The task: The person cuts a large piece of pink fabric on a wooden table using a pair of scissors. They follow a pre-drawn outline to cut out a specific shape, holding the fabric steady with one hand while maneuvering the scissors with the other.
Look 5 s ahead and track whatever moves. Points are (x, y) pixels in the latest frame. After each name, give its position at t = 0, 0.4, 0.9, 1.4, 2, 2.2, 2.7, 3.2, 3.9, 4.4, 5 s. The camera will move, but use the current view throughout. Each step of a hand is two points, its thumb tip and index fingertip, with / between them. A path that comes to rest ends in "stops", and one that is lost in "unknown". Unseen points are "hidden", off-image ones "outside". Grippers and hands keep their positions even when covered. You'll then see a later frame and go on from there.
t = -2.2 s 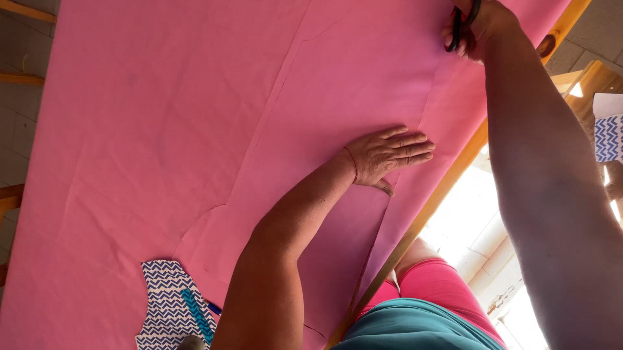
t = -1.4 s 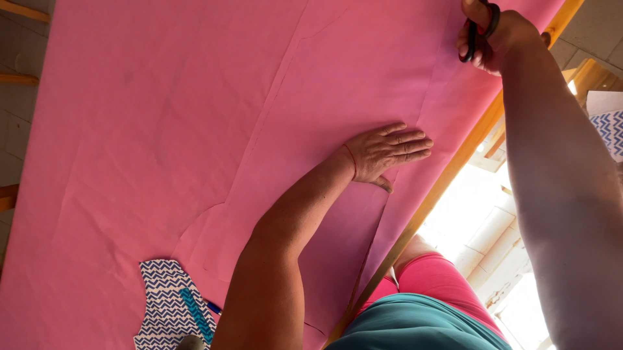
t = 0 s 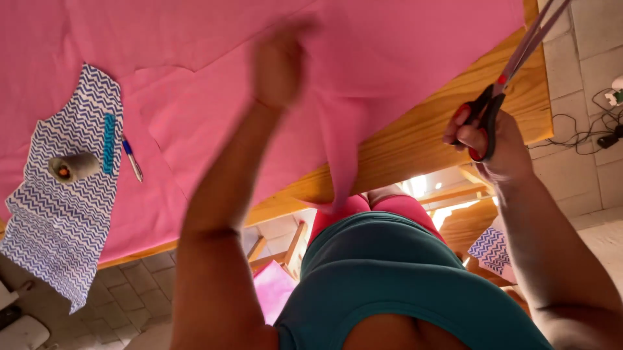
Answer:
scissors with black and red handles: (497, 89) (518, 101) (550, 83) (538, 77) (526, 75) (525, 74) stops
left hand: (325, 67)/(333, 57) (316, 11)/outside (477, 107)/(481, 43) (509, 102)/(491, 44) (509, 102)/(504, 51) (507, 104)/(505, 48) (508, 99)/(507, 44) stops
right hand: (460, 134)/(459, 121) (496, 125)/(498, 130) (543, 112)/(555, 118) (528, 105)/(549, 115) (514, 97)/(524, 110) (512, 97)/(520, 110) (509, 96)/(517, 106) (514, 91)/(518, 104) stops

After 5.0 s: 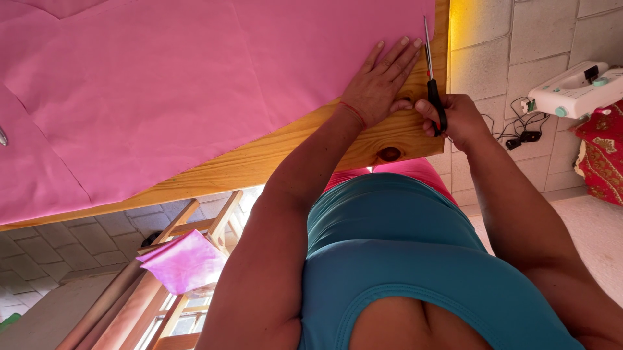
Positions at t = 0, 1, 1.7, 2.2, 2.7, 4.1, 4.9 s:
scissors with black and red handles: (431, 81) (433, 72) (436, 63) (435, 53) (435, 51) (431, 28) (430, 26)
right hand: (417, 103)/(426, 114) (418, 94)/(427, 105) (421, 87)/(433, 97) (421, 79)/(432, 91) (422, 75)/(433, 89) (416, 49)/(428, 69) (413, 47)/(426, 67)

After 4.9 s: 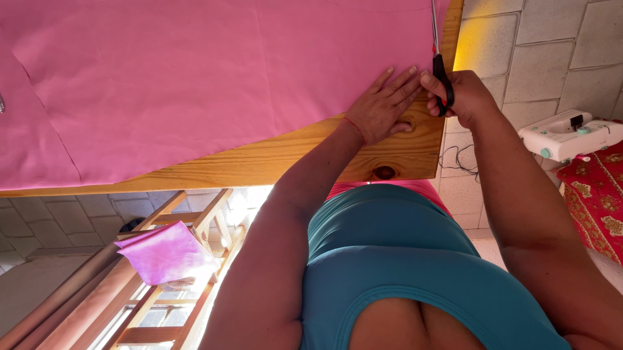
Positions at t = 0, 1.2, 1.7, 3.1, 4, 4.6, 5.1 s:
scissors with black and red handles: (437, 56) (481, 14) outside outside outside outside outside
left hand: (412, 129)/(425, 86) (476, 82)/(433, 28) (474, 83)/(434, 30) (475, 69)/(435, 24) (471, 71)/(435, 24) (475, 70)/(438, 24) (472, 67)/(441, 23)
right hand: (419, 73)/(428, 94) (493, 42)/(515, 40) (492, 26)/(516, 16) (490, 5)/outside (489, 10)/outside (477, 16)/(489, 6) (468, 19)/(484, 10)

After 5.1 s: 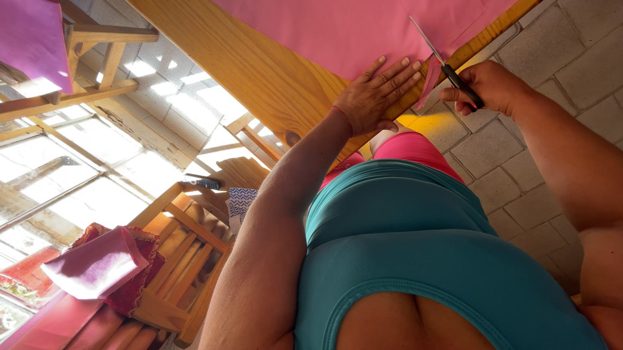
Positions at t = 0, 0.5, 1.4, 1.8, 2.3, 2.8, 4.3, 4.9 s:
scissors with black and red handles: (445, 66) (442, 63) (434, 55) (432, 53) (429, 48) (424, 43) (412, 30) (409, 23)
right hand: (438, 96)/(450, 101) (436, 93)/(445, 97) (425, 83)/(435, 89) (421, 81)/(429, 87) (416, 77)/(424, 81) (410, 72)/(423, 85) (395, 58)/(413, 77) (394, 50)/(410, 72)

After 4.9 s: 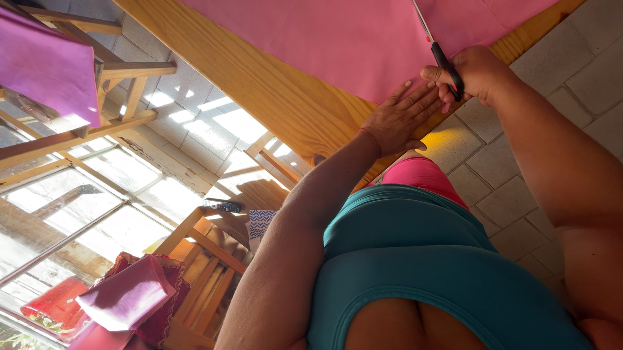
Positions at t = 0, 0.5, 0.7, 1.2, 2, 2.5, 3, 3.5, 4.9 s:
scissors with black and red handles: (434, 46) (430, 41) (429, 38) (425, 32) (421, 26) (418, 20) (415, 15) (415, 11) outside
right hand: (420, 72)/(437, 91) (413, 67)/(430, 89) (413, 65)/(431, 87) (408, 58)/(427, 82) (401, 47)/(423, 70) (396, 42)/(418, 66) (394, 36)/(415, 63) (395, 33)/(413, 59) (386, 17)/(399, 46)

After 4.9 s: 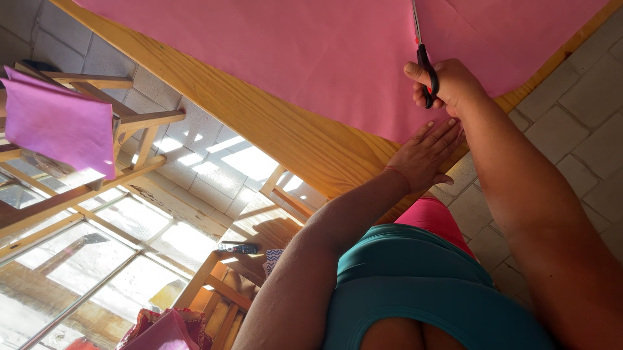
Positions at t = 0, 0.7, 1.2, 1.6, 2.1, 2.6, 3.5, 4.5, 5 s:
scissors with black and red handles: (421, 46) (416, 46) (414, 44) (413, 41) (415, 39) (416, 36) (448, 28) (445, 7) (446, 5)
left hand: (456, 185)/(465, 133) (456, 188)/(462, 139) (458, 189)/(465, 143) (460, 185)/(464, 144) (460, 182)/(464, 146) (459, 186)/(464, 142) (465, 184)/(474, 129) (468, 109)/(452, 49) (470, 106)/(452, 47)
right hand: (403, 64)/(416, 87) (397, 60)/(407, 88) (394, 56)/(403, 85) (395, 51)/(399, 81) (395, 48)/(401, 80) (397, 44)/(402, 75) (438, 50)/(451, 72) (446, 31)/(462, 43) (445, 30)/(464, 40)

